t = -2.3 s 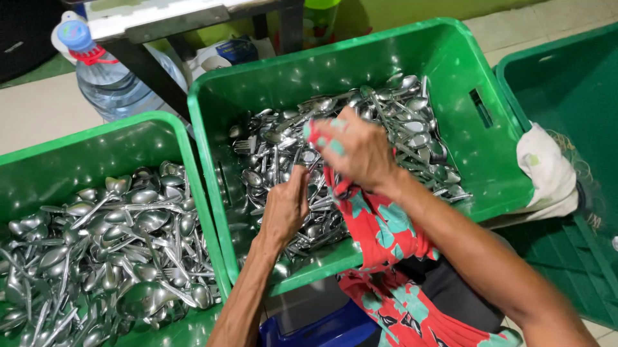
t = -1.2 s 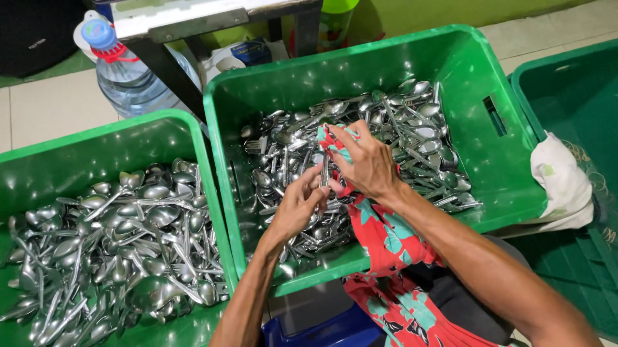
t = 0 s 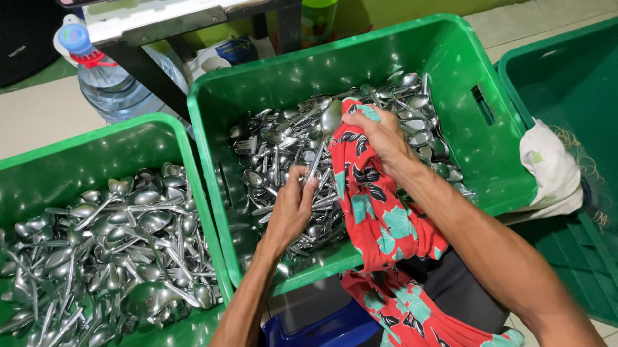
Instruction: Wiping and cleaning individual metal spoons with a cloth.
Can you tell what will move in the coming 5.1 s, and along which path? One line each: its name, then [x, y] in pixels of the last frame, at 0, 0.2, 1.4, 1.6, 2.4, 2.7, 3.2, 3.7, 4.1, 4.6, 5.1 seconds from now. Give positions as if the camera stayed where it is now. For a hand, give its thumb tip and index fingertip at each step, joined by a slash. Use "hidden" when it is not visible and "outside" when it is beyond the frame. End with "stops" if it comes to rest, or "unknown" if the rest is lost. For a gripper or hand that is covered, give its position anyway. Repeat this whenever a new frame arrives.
red floral cloth: [386, 231] [388, 232] [396, 231] [396, 236] [382, 252] [381, 251] [381, 255] [388, 235] [385, 244] [390, 234] [403, 220]
metal spoon: [321, 147] [324, 147] [338, 157] [325, 151] [252, 160] [264, 154] [306, 150] [319, 159] [312, 163] [300, 146] hidden
left hand: [312, 183]/[317, 183] [320, 185]/[318, 191] [313, 187]/[321, 206] [290, 161]/[297, 158] [271, 164]/[281, 151] [273, 167]/[285, 156] [295, 169]/[311, 187] [307, 180]/[310, 172] [302, 176]/[298, 180] [292, 167]/[304, 182] [154, 165]/[109, 163]
right hand: [347, 117]/[362, 109] [330, 119]/[342, 113] [357, 111]/[360, 105] [354, 129]/[351, 131] [306, 189]/[312, 179] [317, 168]/[316, 153] [301, 187]/[301, 174] [352, 124]/[355, 113] [324, 151]/[323, 141] [357, 113]/[358, 106] [414, 90]/[406, 95]

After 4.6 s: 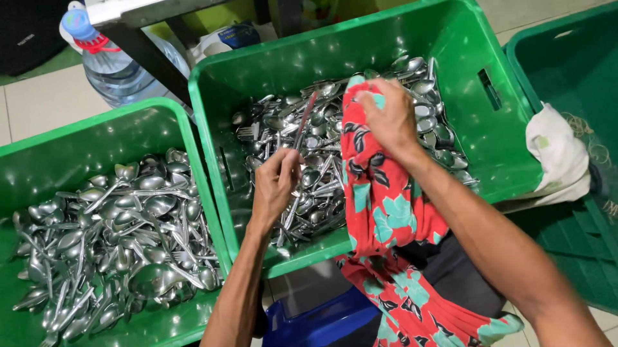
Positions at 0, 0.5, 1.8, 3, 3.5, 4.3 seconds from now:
red floral cloth: [391, 220] [403, 205] [396, 216] [385, 225] [384, 237] [390, 226]
metal spoon: hidden hidden [255, 132] [308, 150] [309, 147] [320, 165]
left hand: [293, 152]/[305, 167] [155, 147]/[111, 143] [260, 152]/[271, 153] [298, 166]/[309, 167] [303, 172]/[311, 175] [304, 174]/[312, 183]
right hand: [359, 97]/[360, 90] [417, 72]/[408, 78] [384, 85]/[381, 81] [352, 110]/[354, 104] [308, 158]/[303, 151] [344, 140]/[340, 142]

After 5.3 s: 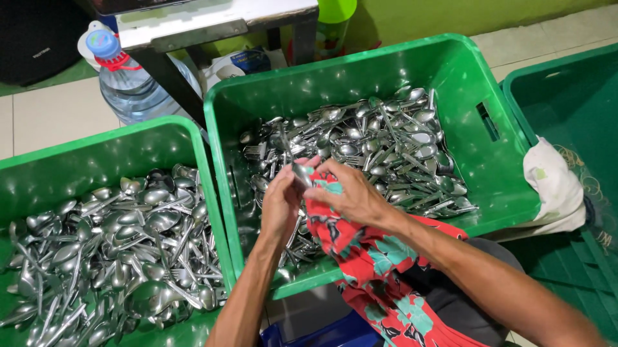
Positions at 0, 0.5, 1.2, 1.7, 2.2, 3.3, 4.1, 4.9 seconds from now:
red floral cloth: [381, 255] [385, 257] [392, 244] [389, 252] [385, 265] [393, 245] [389, 253] [380, 260]
metal spoon: [293, 162] [312, 172] [317, 158] [321, 168] [309, 151] [330, 171] [316, 169] [320, 170]
left hand: [292, 174]/[306, 159] [307, 195]/[316, 204] [293, 179]/[298, 175] [308, 184]/[329, 196] [290, 168]/[315, 173] [309, 191]/[309, 193] [293, 174]/[282, 156] [312, 183]/[322, 197]
right hand: [306, 197]/[316, 184] [314, 182]/[310, 174] [364, 133]/[366, 125] [339, 146]/[337, 141] [303, 188]/[298, 171] [361, 133]/[364, 130] [353, 161]/[355, 177] [322, 165]/[323, 155]

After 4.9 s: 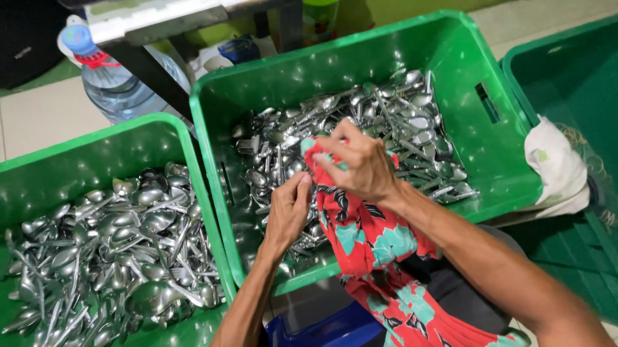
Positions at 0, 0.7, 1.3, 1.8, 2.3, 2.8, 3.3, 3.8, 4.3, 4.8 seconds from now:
red floral cloth: [377, 251] [385, 238] [394, 227] [398, 225] [393, 233] [381, 244] [390, 237] [392, 231] [387, 238] [393, 232]
metal spoon: [314, 162] [292, 158] hidden hidden hidden hidden hidden hidden hidden hidden
metal spoon: hidden hidden hidden [281, 140] [252, 136] [318, 153] [327, 150] [309, 161] [314, 153] [334, 161]
left hand: [305, 176]/[317, 190] [292, 172]/[301, 176] [308, 178]/[317, 166] [286, 160]/[283, 140] [266, 165]/[263, 160] [300, 171]/[310, 177] [299, 174]/[312, 183] [298, 180]/[305, 179] stops
right hand: [315, 157]/[316, 146] [333, 135]/[342, 127] [373, 115]/[381, 104] [376, 113]/[384, 103] [368, 122]/[374, 112] [307, 164]/[303, 151] [372, 118]/[372, 114] [387, 107]/[384, 106] [339, 134]/[342, 119] [378, 109]/[371, 108]

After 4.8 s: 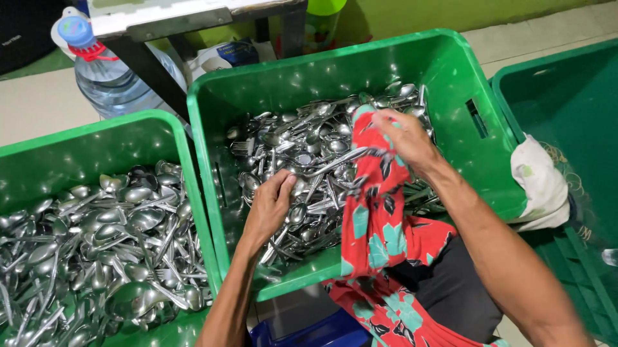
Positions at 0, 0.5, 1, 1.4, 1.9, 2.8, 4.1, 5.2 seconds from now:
red floral cloth: [384, 239] [383, 245] [370, 253] [369, 260] [367, 257] [372, 249] [374, 259] [380, 239]
metal spoon: [326, 169] [306, 170] [304, 124] [277, 166] [311, 164] [307, 171] [318, 179] hidden
left hand: [291, 182]/[298, 189] [271, 161]/[264, 154] [336, 205]/[323, 221] [290, 172]/[305, 165] [306, 182]/[321, 196] [297, 186]/[317, 196] [297, 193]/[305, 185] [274, 169]/[262, 170]
right hand: [370, 119]/[363, 118] [337, 181]/[332, 168] [327, 151]/[333, 142] [301, 195]/[307, 179] [315, 171]/[308, 160] [346, 139]/[345, 131] [332, 168]/[329, 166] [363, 133]/[364, 126]

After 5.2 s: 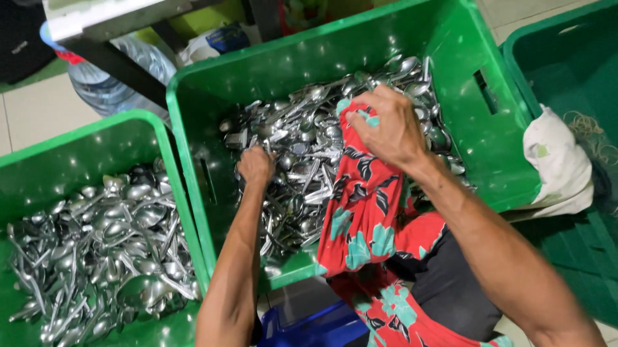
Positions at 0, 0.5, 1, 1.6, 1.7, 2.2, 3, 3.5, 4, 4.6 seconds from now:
red floral cloth: [372, 231] [371, 233] [365, 239] [361, 247] [362, 245] [361, 240] [371, 240] [365, 240] [359, 249] [374, 235]
metal spoon: hidden [253, 149] [275, 145] [301, 166] [302, 162] [295, 159] [312, 168] [285, 139] [256, 142] [317, 161]
left hand: [274, 156]/[262, 158] [245, 158]/[259, 165] [269, 169]/[282, 171] [292, 178]/[305, 186] [294, 180]/[305, 191] [286, 175]/[299, 181] [297, 186]/[299, 191] [274, 160]/[241, 145] [268, 167]/[281, 160] [306, 192]/[319, 198]
right hand: [354, 120]/[355, 112] [354, 117]/[354, 109] [330, 134]/[328, 124] [314, 142]/[317, 143] [306, 160]/[310, 157] [326, 125]/[329, 118] [338, 123]/[334, 121] [321, 125]/[324, 129] [324, 165]/[319, 157] [347, 113]/[347, 105]

